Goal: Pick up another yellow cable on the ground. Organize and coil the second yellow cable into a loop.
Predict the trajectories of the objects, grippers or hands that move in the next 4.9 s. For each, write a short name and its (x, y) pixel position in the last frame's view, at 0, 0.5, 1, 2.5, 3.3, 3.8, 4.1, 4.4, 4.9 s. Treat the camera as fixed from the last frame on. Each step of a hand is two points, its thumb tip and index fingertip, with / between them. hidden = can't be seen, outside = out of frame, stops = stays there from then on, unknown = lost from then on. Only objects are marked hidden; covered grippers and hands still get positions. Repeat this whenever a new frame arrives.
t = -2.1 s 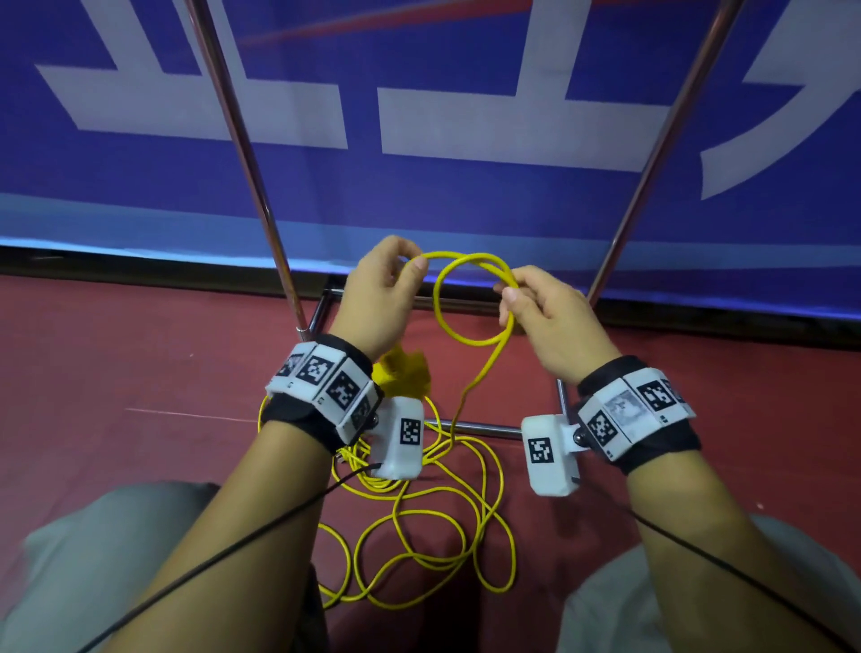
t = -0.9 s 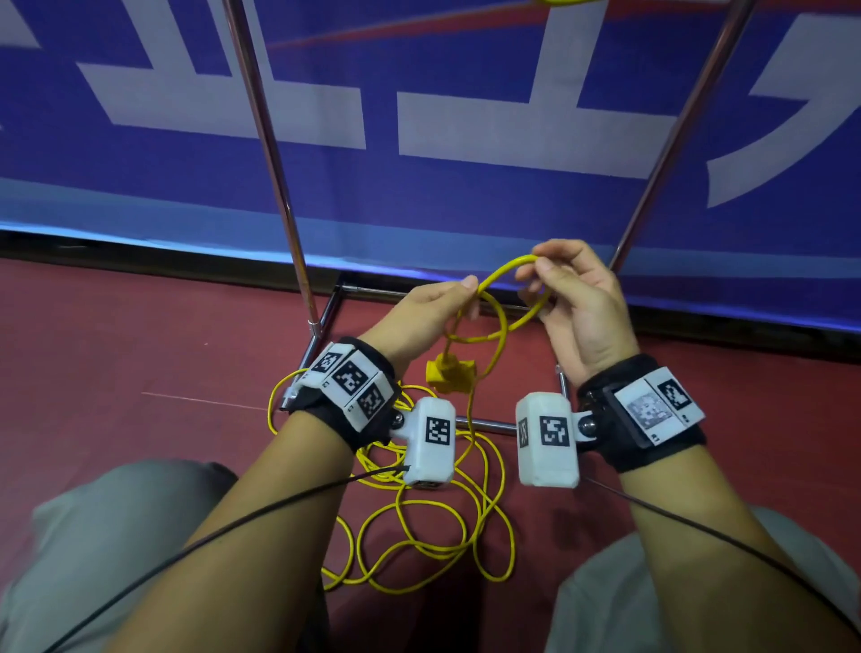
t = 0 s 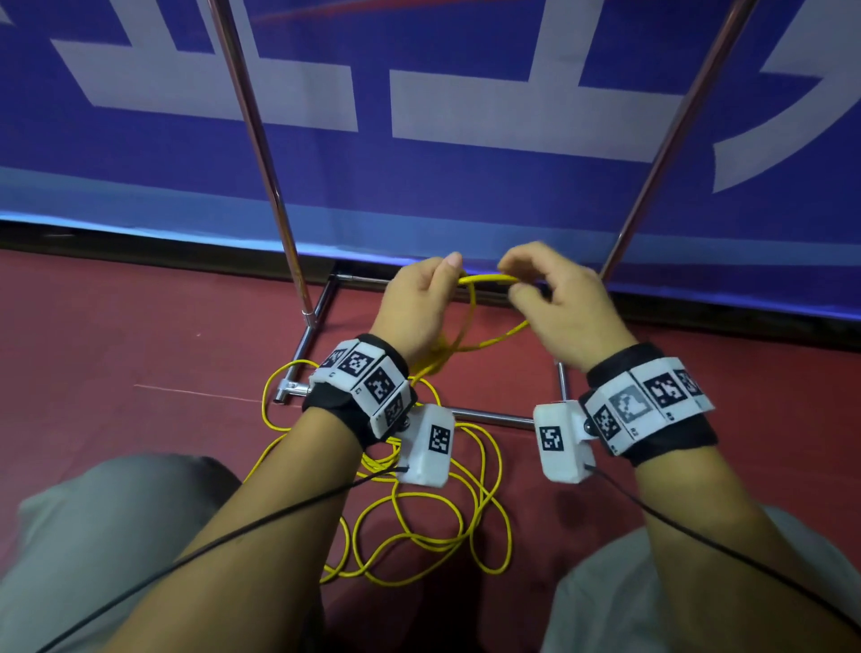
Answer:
yellow extension cable: (464, 431) (470, 430) (470, 427) (398, 442) (392, 445) (424, 437) (395, 443) (432, 426) (413, 437)
left hand: (461, 254)/(449, 297) (429, 275)/(431, 310) (486, 241)/(479, 294) (409, 242)/(360, 274) (372, 267)/(342, 316) (430, 245)/(397, 292) (378, 264)/(367, 312) (446, 251)/(429, 310) (396, 255)/(404, 304)
right hand: (505, 290)/(499, 282) (495, 261)/(478, 268) (504, 252)/(497, 279) (483, 320)/(505, 339) (481, 299)/(488, 301) (460, 324)/(466, 329) (485, 316)/(490, 330) (469, 283)/(469, 287) (485, 296)/(488, 312)

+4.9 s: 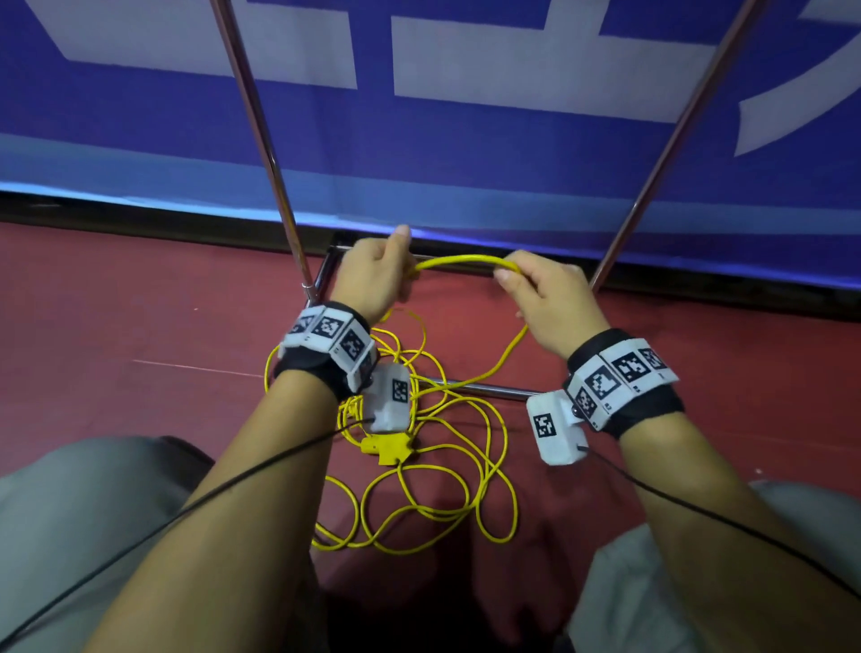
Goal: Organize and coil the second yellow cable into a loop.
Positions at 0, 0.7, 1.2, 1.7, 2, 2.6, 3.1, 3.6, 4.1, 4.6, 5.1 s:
yellow extension cable: (424, 415) (425, 418) (413, 409) (416, 423) (419, 409) (435, 429) (407, 434) (437, 435) (419, 435) (438, 432) (430, 426)
left hand: (404, 224)/(413, 277) (365, 280)/(367, 318) (409, 266)/(403, 327) (413, 302)/(425, 347) (427, 260)/(405, 325) (430, 279)/(430, 336) (347, 272)/(364, 315) (435, 273)/(406, 333) (389, 275)/(397, 329) (361, 242)/(363, 305) (460, 301)/(458, 353)
right hand: (500, 268)/(502, 285) (477, 352)/(485, 371) (465, 329)/(466, 338) (481, 311)/(478, 315) (462, 327)/(458, 335) (470, 304)/(470, 313) (492, 334)/(494, 352) (460, 324)/(457, 329) (491, 315)/(491, 331) (481, 361)/(483, 373) (469, 330)/(465, 333)

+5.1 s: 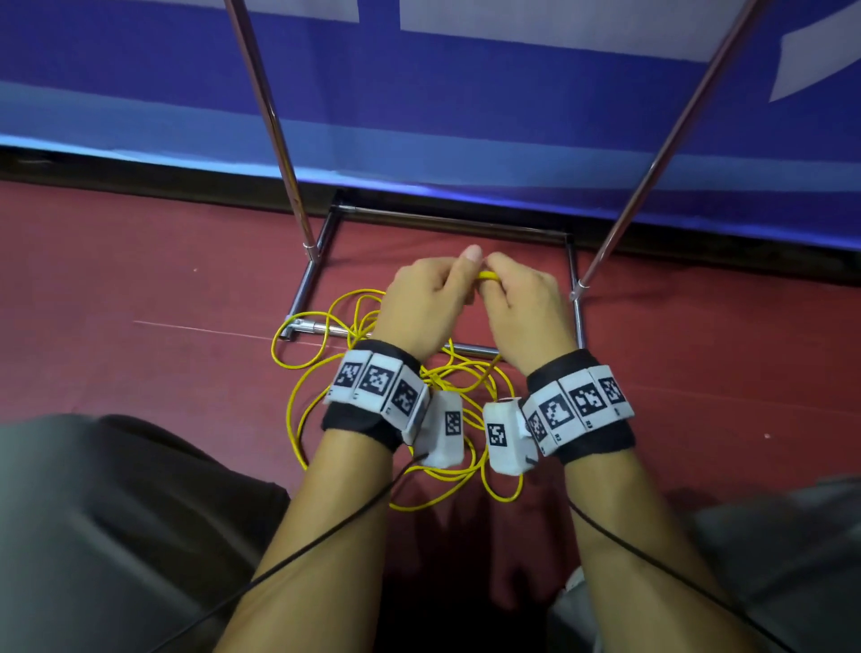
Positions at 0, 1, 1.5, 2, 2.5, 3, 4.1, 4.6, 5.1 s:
left hand: (475, 245)/(471, 302) (445, 200)/(423, 269) (411, 205)/(424, 270) (362, 210)/(376, 268) (449, 229)/(449, 286) (407, 244)/(410, 291) (386, 201)/(398, 246) (388, 211)/(386, 268) (441, 203)/(424, 271)
right hand: (483, 278)/(478, 284) (487, 267)/(481, 270) (500, 246)/(492, 247) (488, 305)/(487, 324) (490, 268)/(485, 268) (504, 291)/(491, 291) (492, 269)/(486, 265) (509, 311)/(505, 326) (492, 291)/(486, 293)

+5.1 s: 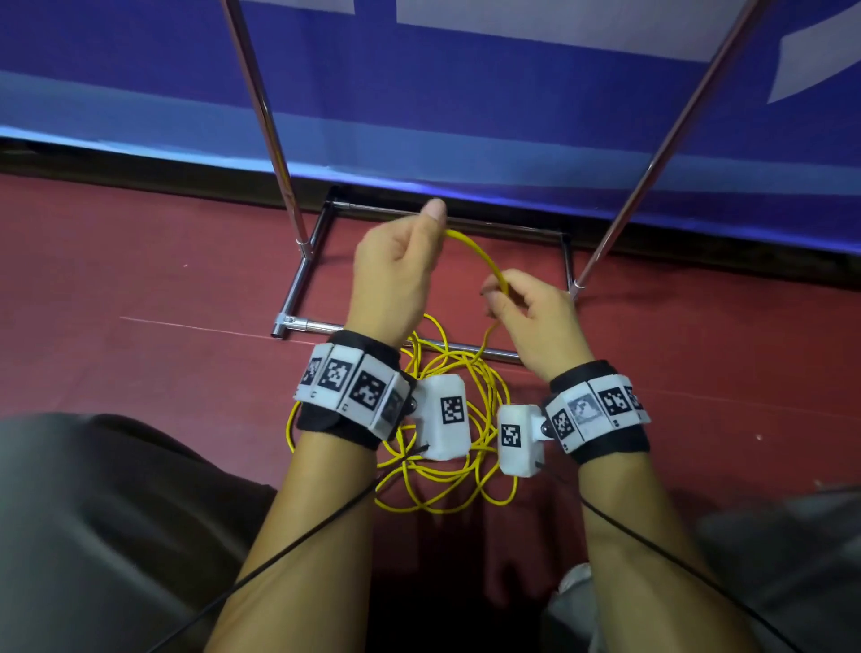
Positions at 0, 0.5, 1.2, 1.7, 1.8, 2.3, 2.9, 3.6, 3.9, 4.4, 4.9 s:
yellow extension cable: (441, 365) (434, 377) (450, 378) (436, 380) (441, 376) (431, 385) (453, 378) (448, 374) (450, 395) (457, 397) (440, 395)
left hand: (437, 202)/(419, 272) (372, 224)/(397, 259) (449, 212)/(424, 270) (428, 234)/(437, 288) (472, 241)/(464, 303) (397, 243)/(395, 292) (390, 212)/(388, 274) (476, 242)/(462, 292) (399, 224)/(388, 274) (459, 232)/(445, 275) (345, 228)/(370, 270)
right hand: (488, 292)/(482, 294) (510, 263)/(507, 274) (480, 279)/(482, 284) (505, 288)/(491, 282) (490, 276)/(477, 275) (501, 301)/(499, 317) (481, 323)/(484, 339) (478, 275)/(476, 289) (485, 328)/(498, 348) (486, 270)/(491, 286) (494, 336)/(500, 360)

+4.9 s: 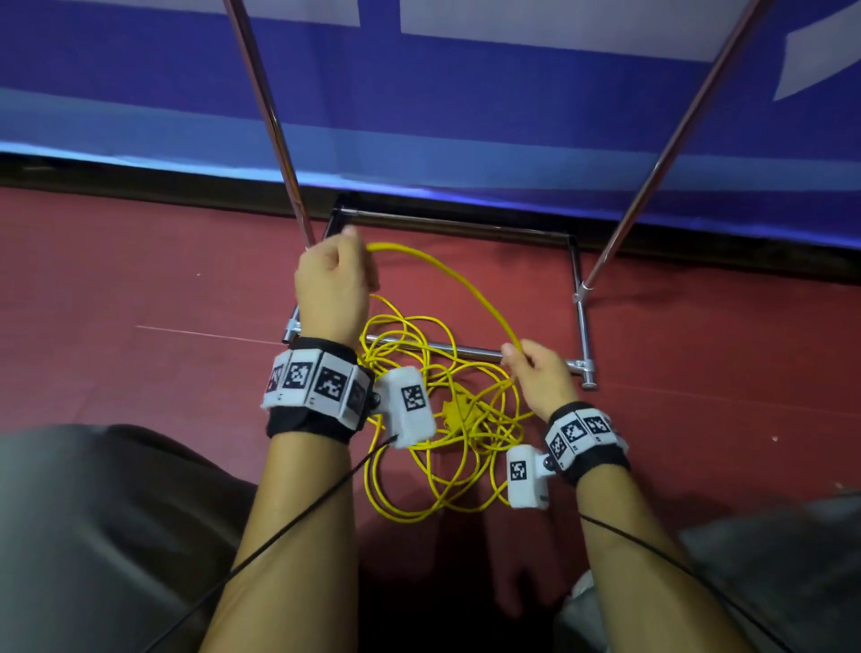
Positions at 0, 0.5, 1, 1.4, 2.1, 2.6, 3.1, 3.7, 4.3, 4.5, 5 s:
yellow extension cable: (449, 397) (462, 396) (462, 389) (449, 372) (453, 388) (450, 371) (462, 380) (456, 383) (457, 387) (452, 386) (445, 370)
left hand: (354, 235)/(379, 275) (422, 232)/(436, 267) (352, 199)/(357, 256) (417, 217)/(414, 266) (434, 239)/(423, 271) (408, 218)/(409, 279) (471, 242)/(444, 300) (405, 232)/(425, 276) (398, 228)/(403, 276) (423, 265)/(427, 307) (433, 225)/(425, 277)
right hand: (501, 338)/(509, 362) (500, 293)/(510, 309) (494, 341)/(495, 341) (460, 329)/(459, 331) (492, 279)/(492, 291) (482, 328)/(482, 340) (479, 280)/(479, 291) (494, 268)/(507, 292) (481, 341)/(492, 363) (487, 308)/(494, 324) (463, 341)/(468, 359)

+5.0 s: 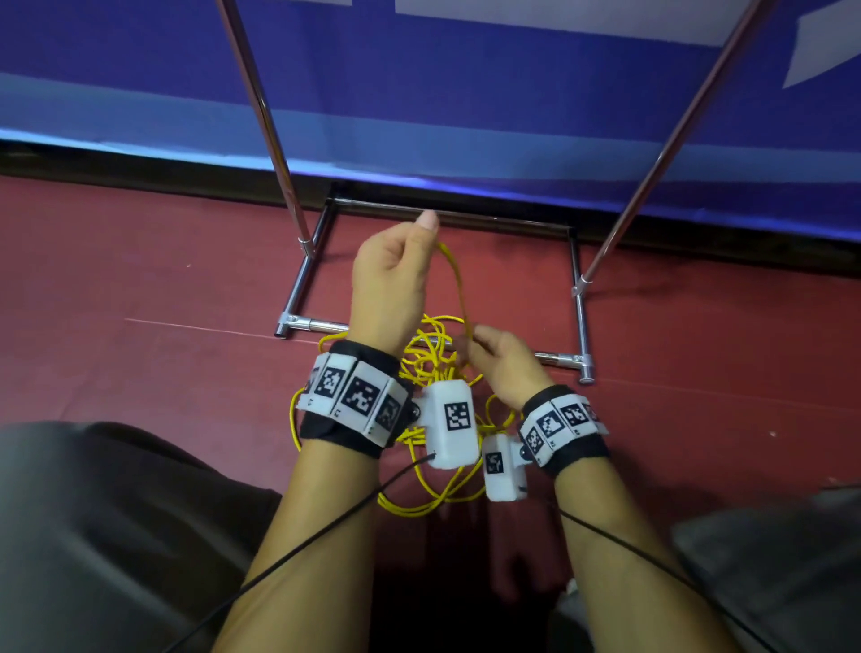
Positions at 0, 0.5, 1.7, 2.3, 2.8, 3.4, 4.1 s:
yellow extension cable: (439, 370) (454, 370) (449, 388) (446, 391) (462, 381) (458, 387) (457, 390)
left hand: (426, 219)/(417, 274) (466, 244)/(430, 289) (413, 231)/(426, 290) (395, 233)/(381, 290) (454, 224)/(427, 283) (466, 256)/(456, 314) (443, 243)/(444, 302)
right hand: (458, 339)/(464, 358) (462, 306)/(467, 315) (489, 291)/(484, 293) (495, 320)/(507, 343) (477, 311)/(479, 324) (493, 293)/(492, 301) (484, 291)/(489, 307)

